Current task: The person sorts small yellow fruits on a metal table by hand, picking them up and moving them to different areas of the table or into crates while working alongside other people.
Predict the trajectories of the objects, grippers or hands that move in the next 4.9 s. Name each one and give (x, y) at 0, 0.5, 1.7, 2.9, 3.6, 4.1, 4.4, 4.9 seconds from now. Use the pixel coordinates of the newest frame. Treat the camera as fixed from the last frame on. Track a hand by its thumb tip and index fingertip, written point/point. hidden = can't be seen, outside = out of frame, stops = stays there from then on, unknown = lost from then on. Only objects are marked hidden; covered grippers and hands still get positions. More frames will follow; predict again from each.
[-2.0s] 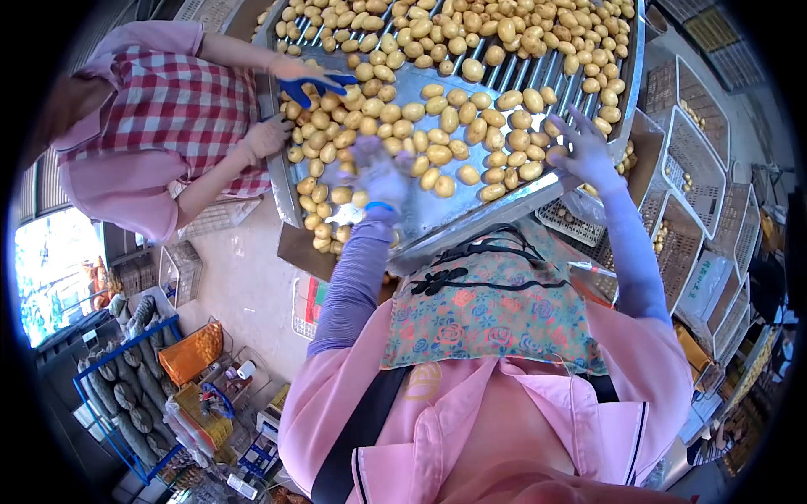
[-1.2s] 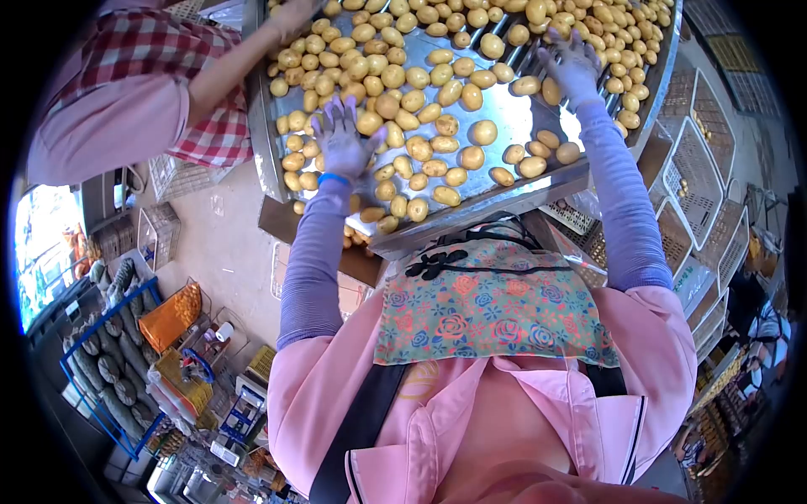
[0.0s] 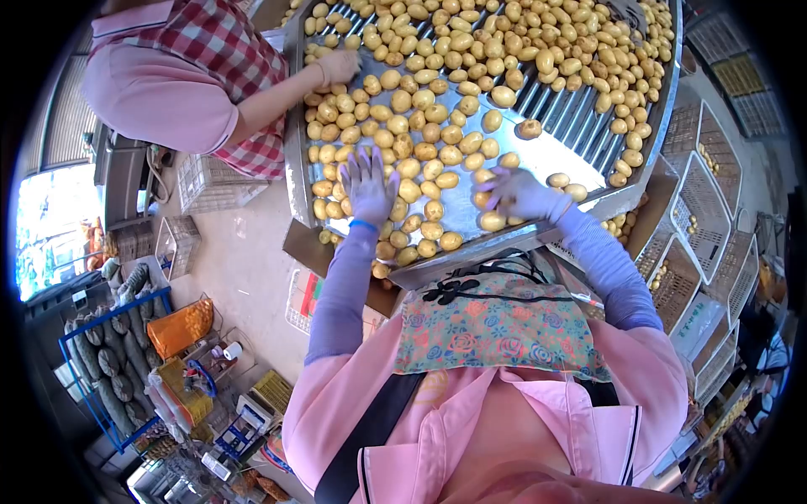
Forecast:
bunch of small yellow potatoes: (372, 170) (406, 206) (424, 200) (406, 210) (397, 229) (397, 229) (397, 229) (388, 243)
left hand: (408, 183)/(390, 154) (468, 230)/(469, 200) (471, 220)/(472, 187) (450, 238)/(452, 209) (383, 276)/(378, 288) (432, 253)/(426, 251) (436, 251)/(429, 253) (442, 254)/(432, 263)
right hand: (496, 216)/(481, 205) (454, 137)/(448, 124) (560, 202)/(563, 181) (522, 213)/(522, 171) (576, 333)/(577, 325) (522, 362)/(523, 356) stops

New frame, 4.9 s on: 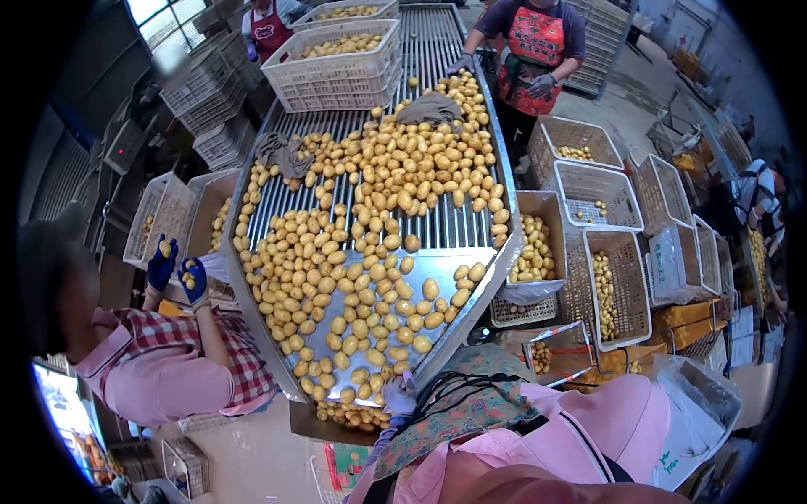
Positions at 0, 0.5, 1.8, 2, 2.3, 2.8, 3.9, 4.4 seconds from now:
bunch of small yellow potatoes: (366, 384) (373, 375) (368, 333) (358, 318) (362, 329) (365, 338) (351, 349) (352, 349)
left hand: (408, 372)/(406, 383) (398, 369)/(406, 380) (409, 332)/(382, 317) (396, 316)/(374, 298) (405, 330)/(381, 312) (405, 335)/(382, 319) (383, 346)/(360, 334) (409, 282)/(406, 267)
right hand: (530, 407)/(529, 403) (538, 390)/(536, 387) (431, 321)/(414, 307) (418, 325)/(398, 305) (416, 329)/(395, 308) (418, 333)/(403, 316) (405, 308)/(391, 295) (429, 321)/(418, 314)

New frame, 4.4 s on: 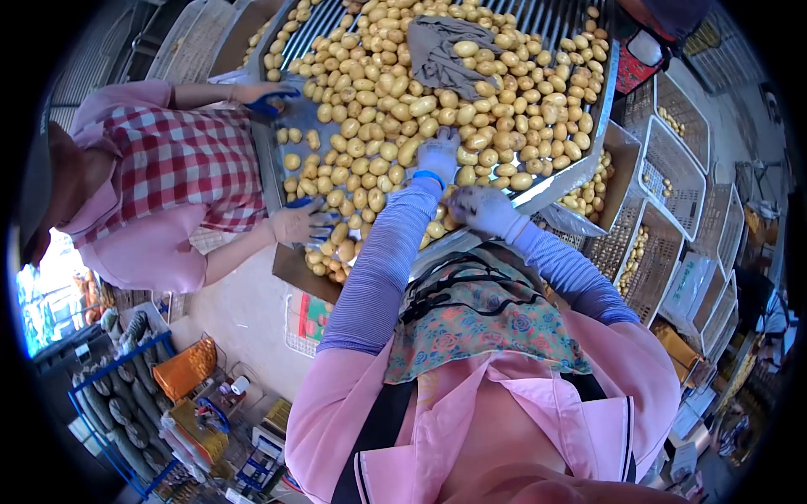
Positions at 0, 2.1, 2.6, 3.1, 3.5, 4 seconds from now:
oval yellow potato: hidden hidden hidden hidden (426, 187) (511, 218)
bunch of small yellow potatoes: (359, 208) (416, 180) (392, 198) (360, 215) (371, 188) (389, 211)
left hand: (454, 153)/(457, 134) (451, 198)/(445, 172) (429, 213)/(422, 188) (403, 210)/(379, 189) (411, 179)/(398, 159) (491, 192)/(486, 163)
right hand: (458, 208)/(449, 194) (622, 165)/(620, 157) (453, 222)/(440, 205) (425, 236)/(413, 224) (435, 184)/(428, 169) (521, 187)/(498, 182)

